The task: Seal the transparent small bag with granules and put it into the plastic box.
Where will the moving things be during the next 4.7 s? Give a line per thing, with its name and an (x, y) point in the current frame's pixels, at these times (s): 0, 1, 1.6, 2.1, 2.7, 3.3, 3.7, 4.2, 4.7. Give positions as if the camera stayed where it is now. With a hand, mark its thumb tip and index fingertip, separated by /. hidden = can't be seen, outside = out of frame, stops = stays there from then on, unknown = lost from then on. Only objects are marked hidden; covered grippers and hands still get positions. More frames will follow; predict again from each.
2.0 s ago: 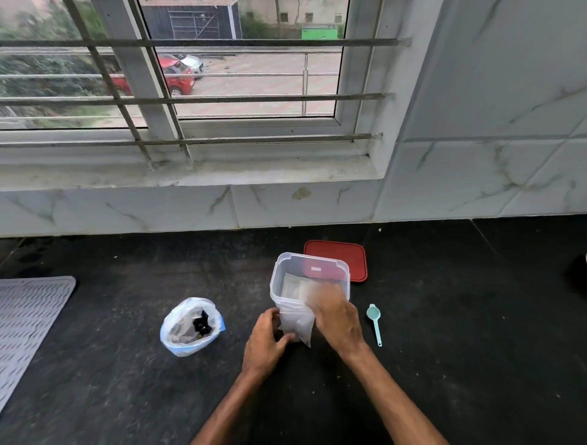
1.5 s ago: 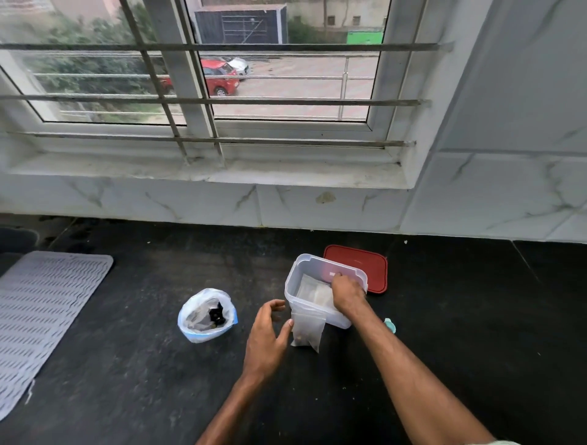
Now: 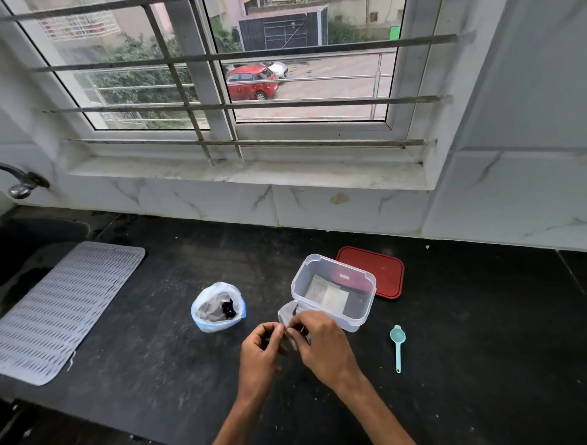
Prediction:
teal plastic measuring spoon: (398, 343) (398, 343) (398, 343) (398, 343) (398, 343) (398, 343) (396, 335) (394, 324) (227, 307)
small transparent zip bag: (289, 321) (293, 332) (282, 330) (265, 332) (269, 336) (296, 338) stops
left hand: (281, 329)/(285, 332) (290, 345)/(283, 346) (281, 344)/(289, 318) (264, 336)/(264, 329) (269, 347)/(263, 330) (301, 368)/(287, 318) (306, 342)/(278, 291) (311, 326)/(300, 290) (223, 313)/(210, 331)
right hand: (285, 332)/(288, 328) (310, 335)/(308, 324) (267, 322)/(271, 313) (234, 344)/(245, 339) (263, 347)/(255, 340) (302, 343)/(286, 327) (358, 324)/(359, 317) (389, 328)/(397, 334) (231, 308)/(236, 308)

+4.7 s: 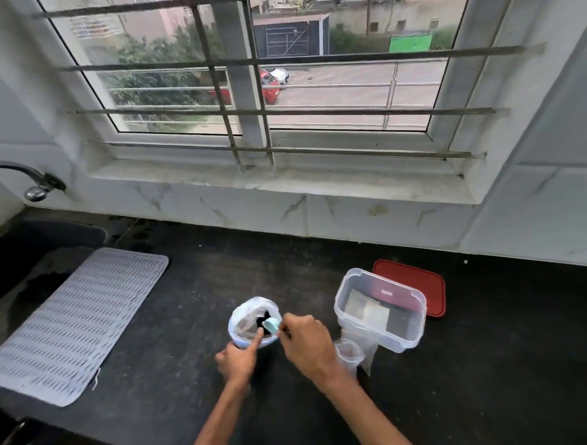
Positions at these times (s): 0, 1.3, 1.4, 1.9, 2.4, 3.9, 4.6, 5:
teal plastic measuring spoon: (275, 327) (274, 336) (275, 340) (273, 339) (291, 329) (367, 348) (368, 354) (368, 358)
white and blue plastic bag of dark granules: (254, 322) (270, 331) (272, 335) (266, 332) (268, 340) (249, 333) stops
small transparent zip bag: (349, 356) (349, 356) (349, 356) (349, 356) (349, 356) (346, 369) (342, 397) outside
left hand: (263, 330)/(246, 349) (256, 333)/(257, 326) (259, 338)/(261, 330) (249, 340)/(248, 334) (254, 330)/(247, 330) (344, 351)/(345, 341) (348, 362)/(345, 356) (353, 433)/(357, 429)
right hand: (281, 328)/(284, 328) (276, 344)/(271, 352) (281, 347)/(274, 352) (274, 340)/(277, 347) (294, 332)/(290, 340) (370, 349)/(369, 356) (372, 355)/(371, 359) (372, 360)/(371, 364)

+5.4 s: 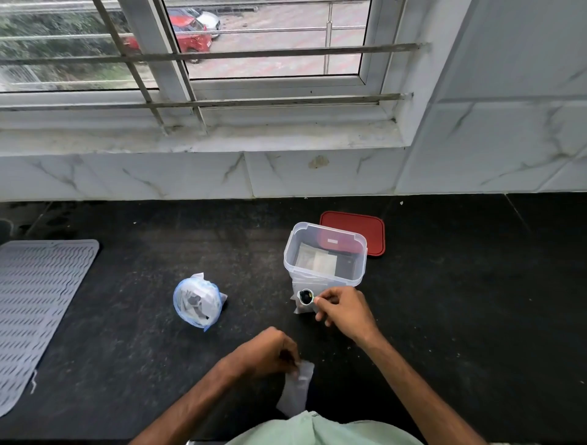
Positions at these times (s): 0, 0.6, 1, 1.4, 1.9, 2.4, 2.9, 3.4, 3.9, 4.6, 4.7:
teal plastic measuring spoon: (312, 299) (306, 291) (312, 299) (337, 287) (353, 301) (356, 304) (389, 299) (380, 301) (379, 300) (297, 276) (235, 296)
small transparent zip bag: (295, 388) (305, 305) (304, 310) (312, 306) (340, 316) (345, 315) (350, 315) (327, 312) (308, 321) (310, 313) (310, 313)
left hand: (296, 370)/(299, 363) (298, 309)/(300, 302) (301, 314)/(298, 305) (311, 312)/(307, 307) (342, 317)/(340, 309) (347, 319)/(349, 311) (356, 320)/(351, 309) (326, 316)/(322, 308) (315, 309)/(316, 303) (188, 279)/(177, 271) (163, 302)/(146, 304)
right hand: (316, 299)/(315, 303) (311, 292)/(311, 297) (314, 304)/(314, 294) (342, 290)/(342, 289) (361, 304)/(360, 302) (360, 309)/(361, 303) (394, 301)/(394, 302) (384, 303)/(386, 306) (383, 303)/(385, 305) (301, 287)/(301, 280) (240, 304)/(240, 299)

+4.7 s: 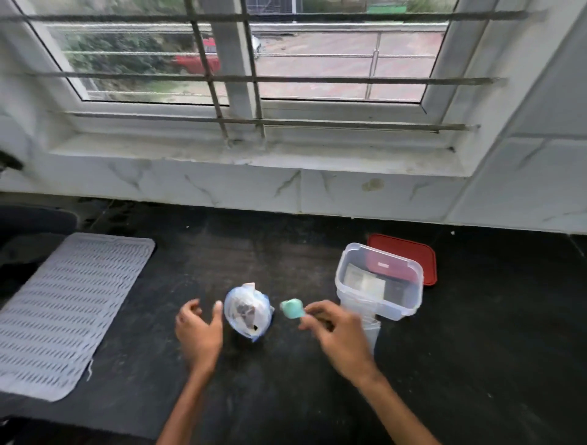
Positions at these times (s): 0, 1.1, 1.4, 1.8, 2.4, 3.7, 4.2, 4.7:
teal plastic measuring spoon: (299, 311) (269, 310) (273, 309) (275, 308) (298, 305) (380, 321) (375, 325) (383, 317)
white and blue plastic bag of dark granules: (249, 311) (270, 305) (270, 306) (265, 304) (259, 310) (273, 301) stops
small transparent zip bag: (370, 336) (370, 336) (370, 336) (370, 336) (370, 336) (361, 334) (358, 334) (353, 331)
left hand: (220, 308)/(203, 308) (255, 304)/(263, 315) (255, 314)/(263, 313) (244, 305)/(248, 309) (246, 313)/(239, 302) (357, 334)/(359, 330) (348, 336)/(357, 335) (349, 342)/(351, 323)
right hand: (303, 320)/(304, 315) (275, 312)/(276, 318) (277, 313)/(276, 318) (280, 311)/(277, 315) (302, 307)/(300, 311) (382, 323)/(383, 322) (375, 328)/(375, 319) (389, 323)/(387, 319)

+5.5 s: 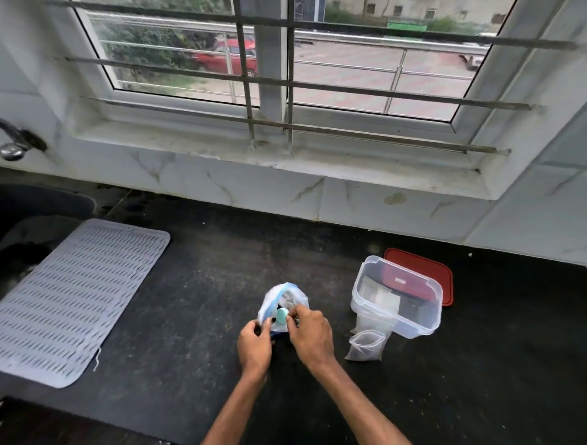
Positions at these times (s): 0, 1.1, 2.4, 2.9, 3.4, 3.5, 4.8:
teal plastic measuring spoon: (285, 316) (279, 318) (371, 316) (383, 338) (386, 335) (392, 333) (479, 348)
white and blue plastic bag of dark granules: (283, 307) (267, 314) stops
small transparent zip bag: (366, 346) (366, 346) (366, 346) (367, 349) (369, 348) (369, 346) (380, 354)
left hand: (269, 322)/(272, 330) (262, 325)/(256, 324) (352, 343)/(341, 314) (360, 355)/(366, 334) (364, 351)/(367, 327) (365, 350)/(368, 328) (379, 349)/(379, 342)
right hand: (289, 314)/(290, 315) (286, 316)/(286, 319) (376, 321)/(375, 321) (384, 341)/(383, 336) (388, 341)/(388, 331) (395, 340)/(396, 332) (382, 351)/(383, 340)

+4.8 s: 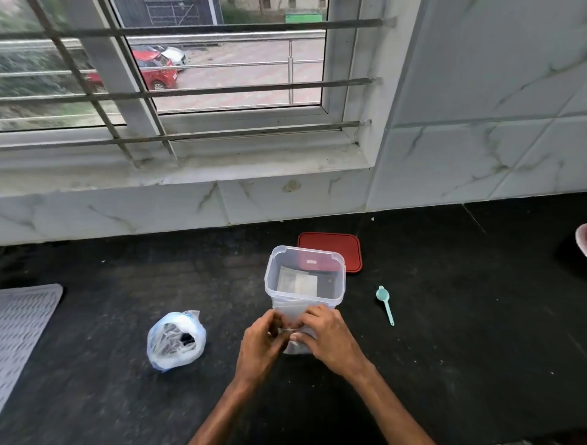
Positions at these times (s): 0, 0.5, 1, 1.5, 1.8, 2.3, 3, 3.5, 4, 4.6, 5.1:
small transparent zip bag: (294, 339) (283, 341) (279, 335) (282, 329) (282, 323) (284, 329) (289, 328) (291, 319) (291, 319) (291, 319) hidden
small transparent zip bag: hidden hidden hidden hidden hidden hidden (296, 278) (296, 278) (296, 278) (295, 278) (240, 326)
left hand: (291, 334)/(287, 329) (278, 331)/(275, 331) (274, 331)/(274, 329) (277, 334)/(276, 319) (280, 334)/(274, 339) (278, 320)/(277, 325) (288, 337)/(277, 295) (291, 319)/(283, 306) (264, 299)/(257, 287) (234, 340)/(234, 331) (246, 323)/(249, 328)
right hand: (292, 336)/(293, 324) (285, 333)/(286, 333) (280, 330)/(281, 330) (288, 323)/(293, 324) (287, 313)/(290, 310) (285, 323)/(291, 321) (294, 326)/(307, 310) (296, 315)/(306, 308) (308, 274)/(312, 278) (304, 270)/(302, 270) (248, 317)/(257, 314)

